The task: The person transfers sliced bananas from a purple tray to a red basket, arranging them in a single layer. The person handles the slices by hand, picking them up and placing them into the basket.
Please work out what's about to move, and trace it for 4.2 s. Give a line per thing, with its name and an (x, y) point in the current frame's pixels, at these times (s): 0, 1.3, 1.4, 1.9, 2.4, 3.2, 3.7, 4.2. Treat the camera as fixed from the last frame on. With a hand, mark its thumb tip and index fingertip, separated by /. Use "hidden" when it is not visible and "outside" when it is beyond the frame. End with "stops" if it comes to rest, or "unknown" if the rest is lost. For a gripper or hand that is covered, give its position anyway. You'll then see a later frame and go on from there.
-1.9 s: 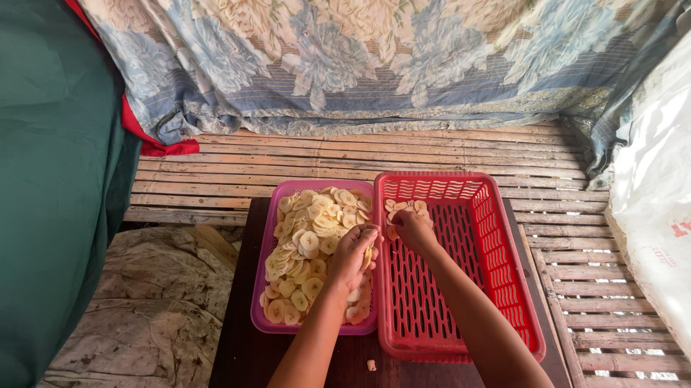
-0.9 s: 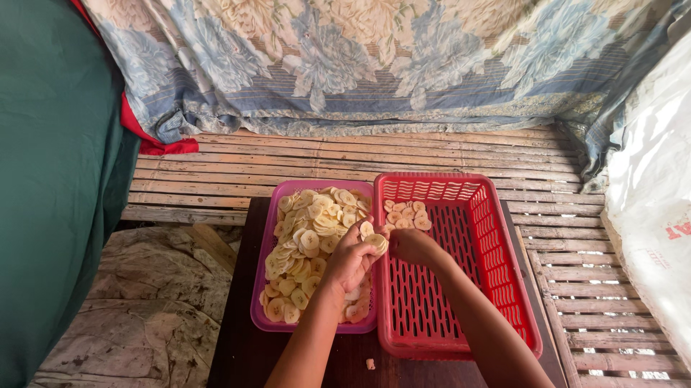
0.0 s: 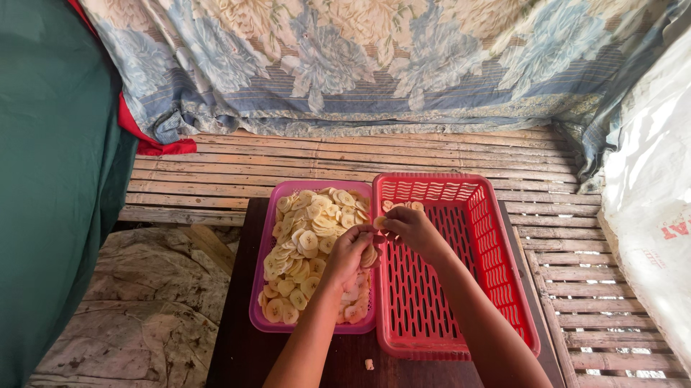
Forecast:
small handful of banana slices: (369, 253) (367, 253) (366, 253) (367, 255) (373, 239) (376, 249) (377, 245) (375, 238)
banana slice: (380, 223) hidden hidden (401, 235) stops
banana slice: hidden hidden hidden hidden (370, 235) (380, 237) (423, 222) (422, 230)
left hand: (369, 231)/(381, 234) (365, 247)/(370, 224) (366, 248)/(369, 223) (368, 231)/(371, 220) (372, 239)/(373, 220) (373, 238)/(382, 235) (374, 237)/(376, 235) (373, 242)/(376, 226)
right hand: (383, 221)/(382, 225) (388, 244)/(391, 244) (389, 243)/(389, 244) (394, 221)/(392, 218) (416, 229)/(421, 225) (382, 235)/(384, 231) (426, 219)/(428, 215) (426, 218)/(425, 212)

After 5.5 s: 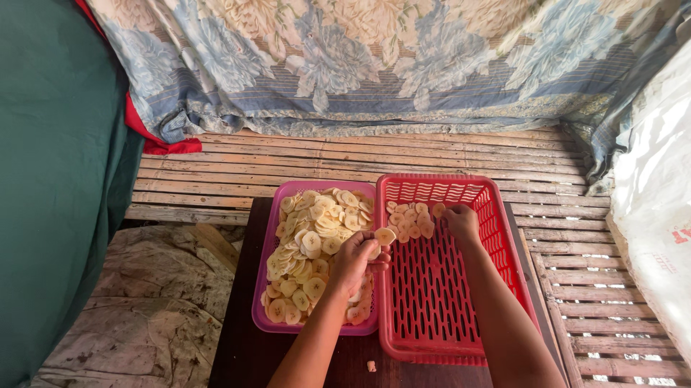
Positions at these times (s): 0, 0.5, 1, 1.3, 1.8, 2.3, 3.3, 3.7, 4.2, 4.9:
banana slice: (384, 236) (388, 236) (390, 230) (439, 212) (440, 219) stops
banana slice: hidden hidden hidden hidden (385, 250) (387, 238) (446, 210) stops
banana slice: hidden hidden hidden hidden hidden hidden (390, 242) (389, 245) (392, 236) (422, 239)
left hand: (374, 240)/(381, 240) (377, 240)/(384, 239) (380, 242)/(385, 229) (377, 246)/(380, 231) (379, 244)/(390, 236) (382, 245)/(390, 228) (382, 240)/(386, 239) (382, 242)/(385, 242) (383, 235)/(388, 235) (362, 246)/(361, 237)
right hand: (446, 211)/(445, 212) (444, 208)/(446, 204) (399, 216)/(395, 215) (441, 209)/(445, 203) (448, 216)/(447, 211) (394, 229)/(392, 222) (449, 207)/(449, 205) (447, 212)/(450, 207) (404, 224)/(397, 220) (424, 236)/(426, 231)

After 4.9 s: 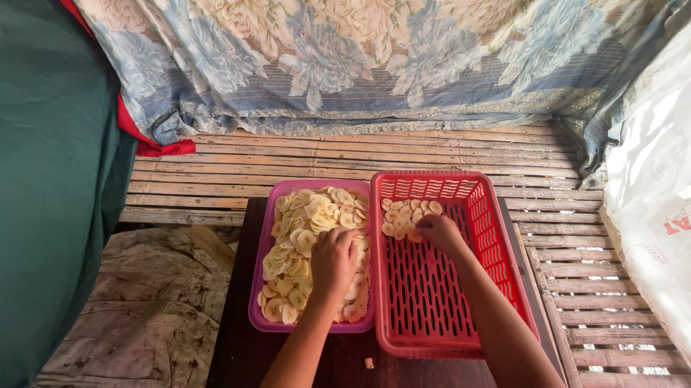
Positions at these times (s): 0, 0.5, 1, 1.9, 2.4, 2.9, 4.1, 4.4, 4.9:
large handful of banana slices: hidden hidden (320, 199) (323, 209) (357, 239) (356, 237) (358, 238) (353, 231) (351, 238)
left hand: (355, 242)/(354, 233) (323, 226)/(314, 210) (337, 214)/(324, 193) (322, 202)/(329, 193) (362, 232)/(367, 228) (357, 236)/(356, 222) (340, 224)/(355, 214) (338, 224)/(353, 217) (337, 225)/(347, 220)
right hand: (418, 231)/(419, 227) (414, 216)/(412, 213) (379, 242)/(380, 243) (382, 245)/(380, 243) (371, 240)/(368, 222) (407, 205)/(403, 199) (360, 249)/(361, 231) (352, 246)/(360, 230) (362, 242)/(364, 221)

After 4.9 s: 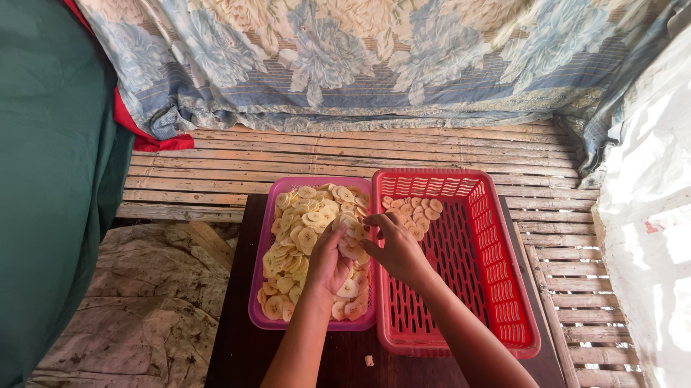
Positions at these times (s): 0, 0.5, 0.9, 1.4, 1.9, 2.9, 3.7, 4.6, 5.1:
left hand: (339, 225)/(349, 220) (349, 232)/(354, 224) (352, 233)/(354, 223) (343, 228)/(358, 225) (356, 233)/(360, 223) (356, 232)/(363, 224) (356, 233)/(361, 225) (350, 231)/(360, 224) (361, 236)/(366, 227)
right hand: (364, 243)/(366, 221) (371, 234)/(377, 231) (416, 212)/(419, 211) (418, 221)/(413, 216) (366, 233)/(374, 230) (380, 228)/(378, 231) (389, 229)/(395, 229) (439, 220)/(446, 220) (378, 232)/(378, 227)

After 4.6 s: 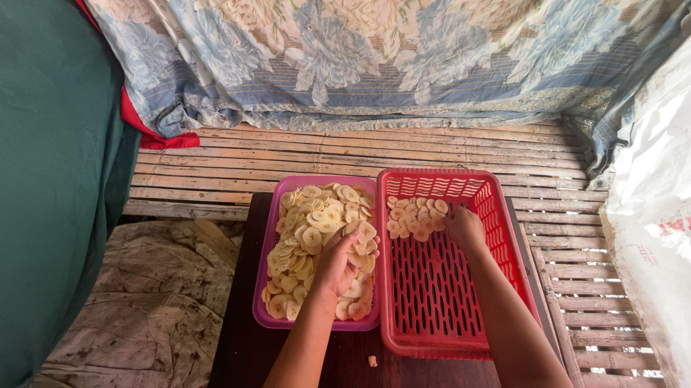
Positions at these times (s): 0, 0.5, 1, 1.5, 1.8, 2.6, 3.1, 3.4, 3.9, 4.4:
banana slice: hidden (377, 233) (419, 209) (451, 216) stops
broken banana scrap: hidden hidden hidden hidden hidden hidden (376, 237) (376, 313) (352, 357) (352, 357)
left hand: (354, 230)/(364, 224) (365, 236)/(370, 227) (360, 234)/(367, 228) (362, 236)/(373, 229) (361, 247)/(372, 226) (355, 234)/(365, 230) (363, 238)/(367, 229) (359, 237)/(361, 228) (364, 243)/(367, 230) (368, 238)/(370, 228)
right hand: (444, 220)/(451, 220) (383, 232)/(382, 227) (426, 206)/(422, 200) (458, 213)/(459, 208) (457, 209)/(457, 199) (371, 245)/(373, 230) (381, 237)/(383, 232) (382, 309)/(378, 309) (381, 257)/(378, 251) (408, 206)/(406, 201)

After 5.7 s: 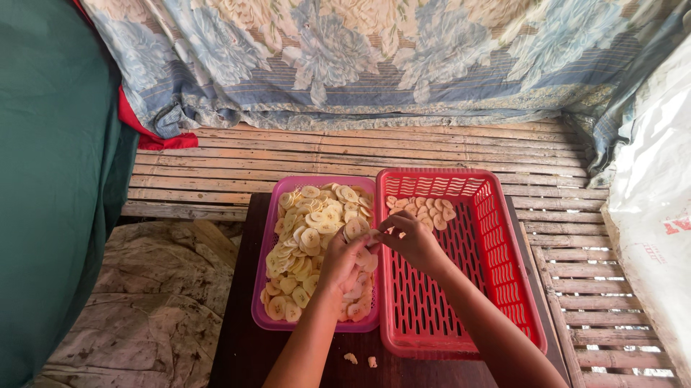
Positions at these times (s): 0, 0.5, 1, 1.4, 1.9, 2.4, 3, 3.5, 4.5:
large handful of banana slices: (361, 241) (364, 245) (363, 245) (360, 236) (363, 238) (369, 242) (376, 246) (372, 250) (378, 251)
banana slice: (374, 238) (453, 198) (455, 204) (455, 205) hidden hidden hidden hidden hidden
banana slice: hidden hidden hidden (368, 248) (431, 210) (443, 210) (458, 210) stops
banana slice: hidden hidden hidden hidden hidden hidden (377, 233) (388, 232) (411, 224)
left hand: (366, 235)/(368, 226) (367, 233)/(372, 228) (355, 228)/(369, 225) (351, 224)/(367, 218) (360, 235)/(371, 223) (358, 229)/(375, 225) (385, 238)/(389, 234) (378, 233)/(381, 237) (386, 243)/(387, 246)
right hand: (377, 239)/(380, 231) (458, 197)/(455, 195) (456, 206)/(460, 202) (378, 251)/(378, 255) (431, 207)/(429, 206) (463, 210)/(463, 208) (390, 231)/(388, 229) (396, 232)/(397, 234) (419, 223)/(419, 221)

